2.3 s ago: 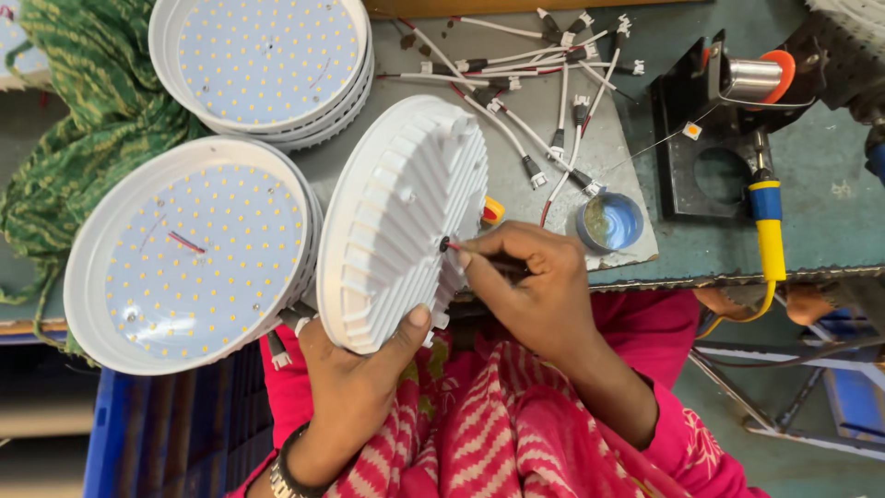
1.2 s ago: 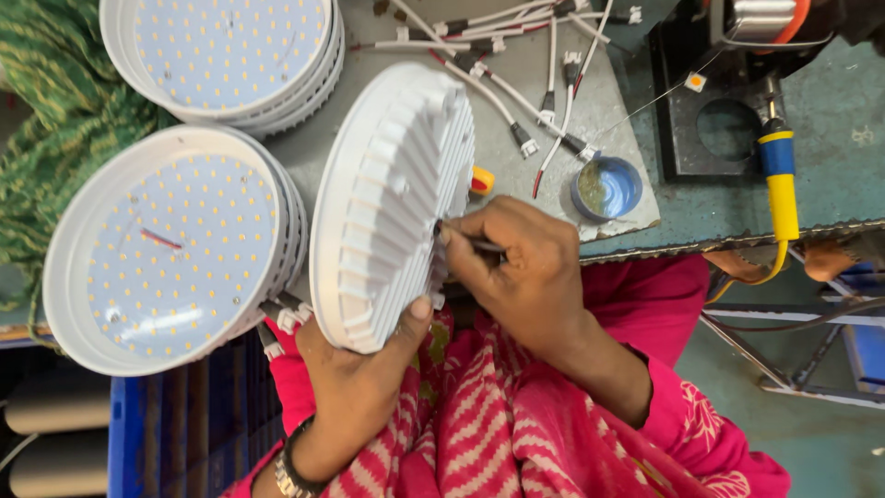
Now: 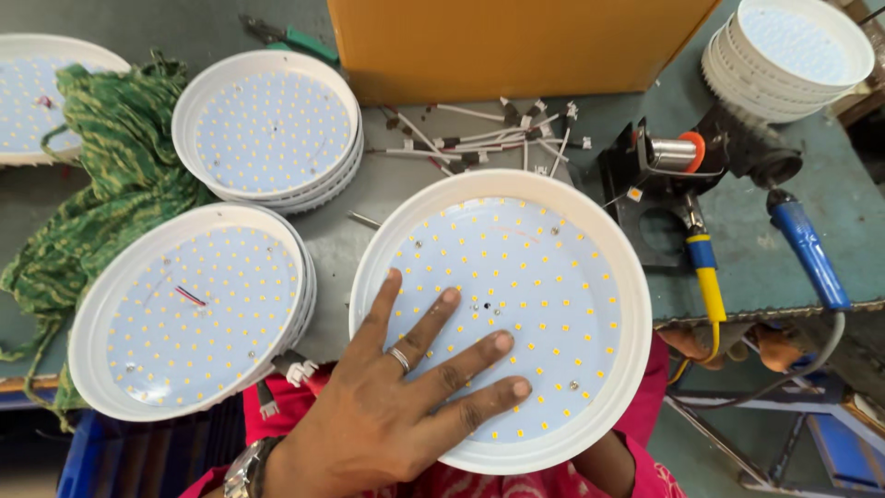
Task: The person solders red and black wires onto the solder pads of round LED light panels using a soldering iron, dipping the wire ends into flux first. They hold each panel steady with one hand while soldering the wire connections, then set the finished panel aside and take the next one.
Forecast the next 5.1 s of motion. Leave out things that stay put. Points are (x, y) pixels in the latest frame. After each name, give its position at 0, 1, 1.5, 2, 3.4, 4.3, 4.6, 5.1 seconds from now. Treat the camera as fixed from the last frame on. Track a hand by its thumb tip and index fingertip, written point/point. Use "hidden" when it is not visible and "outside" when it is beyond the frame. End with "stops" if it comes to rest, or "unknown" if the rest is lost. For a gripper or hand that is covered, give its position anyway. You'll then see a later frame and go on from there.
round white LED light panel: (501, 318) (492, 311) (505, 315) (461, 273) (437, 270) (423, 256) (437, 249) (456, 226)
white connector cable with red and black wires: (488, 306) (480, 295) (477, 297) (424, 234) (435, 274) (420, 247) (438, 246) (450, 221)
left hand: (475, 421)/(524, 383) (467, 416)/(518, 376) (471, 412)/(518, 371) (417, 428)/(412, 318) (421, 374)/(468, 330) (414, 259)/(409, 231) (438, 263)/(434, 235) (454, 230)/(447, 218)
right hand: (513, 324)/(510, 318) (495, 322)/(488, 312) (500, 324)/(491, 313) (492, 243)/(484, 225) (433, 260)/(442, 246) (424, 247)/(444, 246) (444, 223)/(458, 230) (494, 242)/(513, 264)

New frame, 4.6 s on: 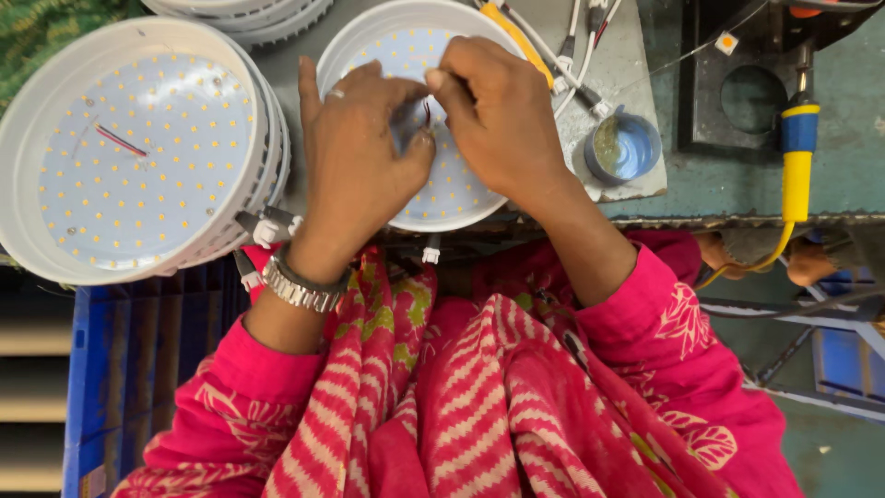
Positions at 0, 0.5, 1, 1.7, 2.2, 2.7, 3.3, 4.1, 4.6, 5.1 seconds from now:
round white LED light panel: (426, 115) (450, 86) (451, 96) (452, 87) (436, 97) (425, 94) (402, 95) (386, 52) (382, 7) (355, 59)
white connector cable with red and black wires: (427, 111) (445, 81) (441, 99) (442, 91) (433, 241) (417, 94) (411, 99) (387, 191) (375, 195) (363, 199)
left hand: (426, 132)/(423, 96) (449, 93)/(442, 77) (441, 109)/(431, 97) (432, 89)/(441, 81) (425, 83)/(427, 82) (439, 111)/(428, 104) (397, 108)/(400, 102) (374, 68)/(377, 57) (388, 15)/outside (351, 79)/(355, 53)
right hand: (434, 79)/(453, 91) (492, 105)/(515, 139) (498, 129)/(517, 161) (494, 128)/(523, 162) (489, 102)/(533, 146) (478, 93)/(525, 137) outside outside outside outside

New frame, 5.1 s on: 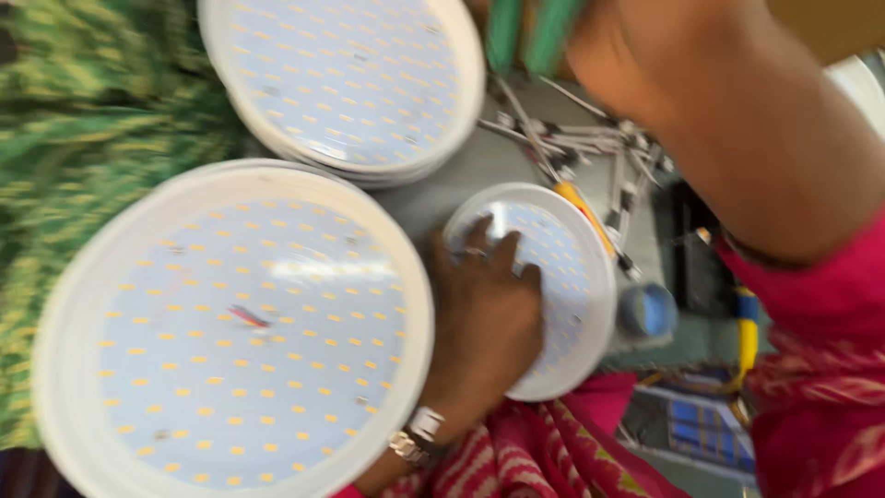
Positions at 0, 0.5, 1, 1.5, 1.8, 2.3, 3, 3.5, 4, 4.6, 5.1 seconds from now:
round white LED light panel: (528, 290) (522, 296) (523, 293) (526, 290) (527, 290) (527, 289) (523, 290) (531, 293) (545, 300) (555, 319) (560, 322)
white connector cable with red and black wires: (533, 415) (527, 421) (540, 294) (528, 414) (527, 415) (526, 415) (523, 415) (545, 293) (552, 305) (562, 326) (564, 326)
green-handled wire stripper: (532, 28) (680, 312) (624, 356) (610, 347) (608, 348) (604, 344) (604, 332) (649, 145) (643, 157) (634, 175) (634, 175)
small blue flux cup: (644, 311) (644, 311) (644, 311) (644, 311) (644, 311) (644, 311) (644, 311) (644, 311) (644, 311) (644, 311) (676, 312)
left hand: (528, 309)/(524, 281) (529, 302)/(520, 287) (530, 295)/(522, 286) (527, 297)/(520, 277) (528, 298)/(519, 280) (525, 296)/(517, 283) (522, 294)/(519, 277) (536, 301)/(528, 292) (545, 314)/(536, 309) (556, 330)/(552, 323) (552, 333)/(551, 325)
right hand: outside (672, 358)/(643, 287) (646, 396)/(572, 348) (629, 391)/(565, 346) (593, 382)/(558, 352) (594, 379)/(577, 353) (605, 349)/(587, 332) (667, 177)/(661, 149) unknown

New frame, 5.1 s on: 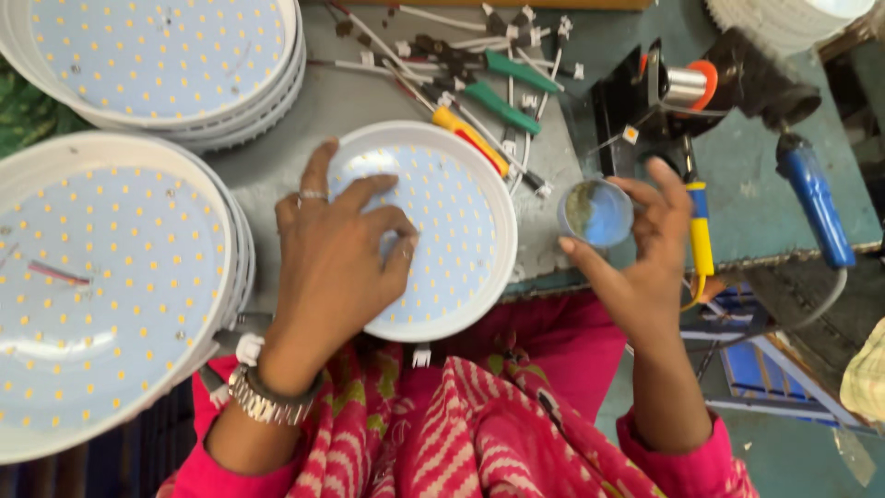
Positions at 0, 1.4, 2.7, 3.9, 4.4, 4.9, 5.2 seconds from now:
round white LED light panel: (412, 231) (414, 226) (407, 235) (400, 234) (369, 237) (378, 239) (383, 237)
white connector cable with red and black wires: (418, 235) (422, 231) (408, 233) (398, 228) (369, 233) (377, 233) (380, 232)
small blue flux cup: (596, 214) (463, 226) (571, 204) stops
blue soldering iron: (806, 180) (806, 180) (806, 180) (773, 284) (765, 210) (719, 180) (713, 175)
left hand: (405, 243)/(404, 237) (415, 236)/(406, 231) (400, 247)/(395, 241) (389, 247)/(385, 237) (362, 251)/(361, 236) (370, 254)/(366, 242) (376, 251)/(368, 242)
right hand: (558, 249)/(646, 168) (456, 255)/(493, 161) (684, 223)/(715, 196) (808, 290)/(789, 281) (779, 206)/(763, 196) (683, 156)/(689, 155) (685, 159)/(688, 153)

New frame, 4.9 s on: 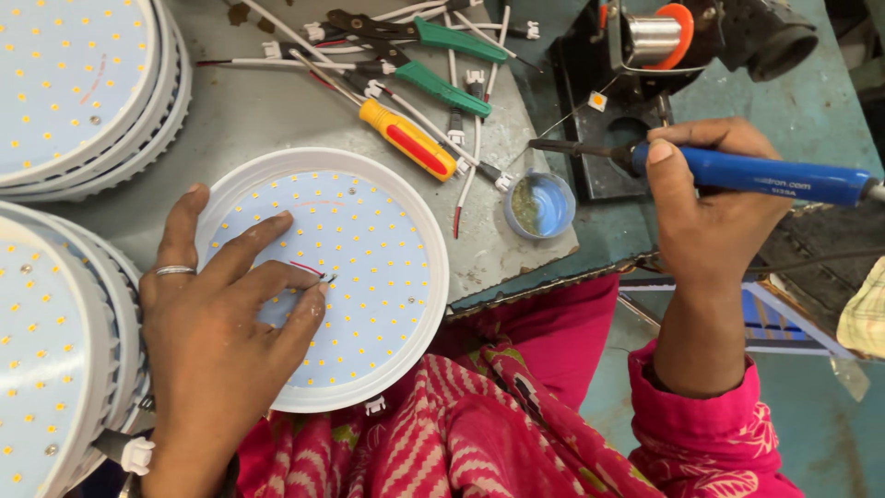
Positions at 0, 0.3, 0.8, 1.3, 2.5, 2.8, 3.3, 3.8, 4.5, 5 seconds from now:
round white LED light panel: (319, 279) (325, 276) (327, 276) (326, 277) (337, 272) (337, 271) (335, 274) (339, 278) (342, 270) (341, 269)
white connector cable with red and black wires: (317, 273) (321, 271) (322, 271) (325, 273) (344, 276) (344, 274) (341, 277) (347, 279) (351, 271) (350, 272)
blue soldering iron: (705, 166) (690, 158) (685, 157) (693, 162) (691, 140) (686, 143) (704, 129) (685, 155) (493, 312) (459, 326)
left hand: (312, 299)/(305, 285) (318, 294)/(307, 285) (318, 292)/(308, 284) (321, 295)/(310, 283) (325, 286)/(319, 279) (324, 286)/(319, 280) (324, 287)/(317, 279) (331, 291)/(325, 284) (338, 285)/(323, 275) (337, 285)/(320, 276)
right hand: (662, 143)/(669, 139) (664, 146)/(668, 136) (677, 153)/(675, 138) (683, 157)/(678, 143) (719, 134)/(706, 127) (714, 137)/(702, 137) (743, 105)/(713, 117) (720, 128)/(700, 154) (546, 309)/(544, 274) (508, 315)/(514, 280)

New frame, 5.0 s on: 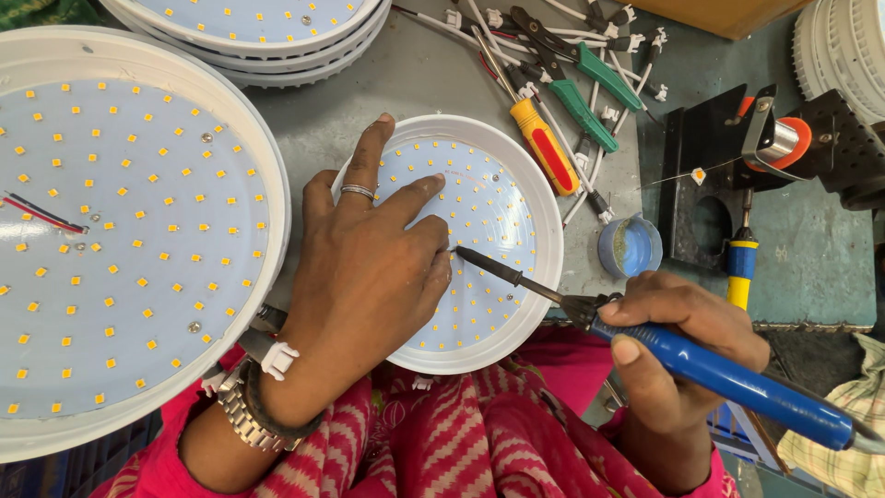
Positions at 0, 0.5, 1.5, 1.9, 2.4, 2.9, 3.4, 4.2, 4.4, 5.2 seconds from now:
round white LED light panel: (447, 245) (447, 244) (456, 252) (487, 238) (499, 257) (501, 266) (497, 239) (488, 238) (477, 241) (485, 260)
white connector cable with red and black wires: (451, 250) (452, 249) (476, 241) (476, 241) (476, 241) (476, 241) (495, 238) (482, 237) (477, 248) (481, 272)
blue soldering iron: (643, 336) (657, 330) (702, 325) (749, 358) (741, 357) (598, 273) (603, 298) (598, 323) (600, 330) (746, 305)
left hand: (442, 258)/(427, 245) (439, 256)/(427, 245) (448, 370)/(454, 318) (415, 282)/(385, 245) (425, 146)/(451, 125) (489, 261)/(497, 227) (477, 247)/(497, 231) (466, 236)/(485, 234) (470, 261)/(479, 252) (474, 280)/(470, 274)
right hand: (622, 338)/(622, 308) (643, 334)/(642, 307) (723, 339)/(755, 317) (778, 389)/(763, 346) (735, 409)/(758, 347) (574, 302)/(597, 248) (589, 328)/(596, 272) (587, 361)/(600, 303) (584, 381)/(601, 322) (724, 341)/(758, 304)

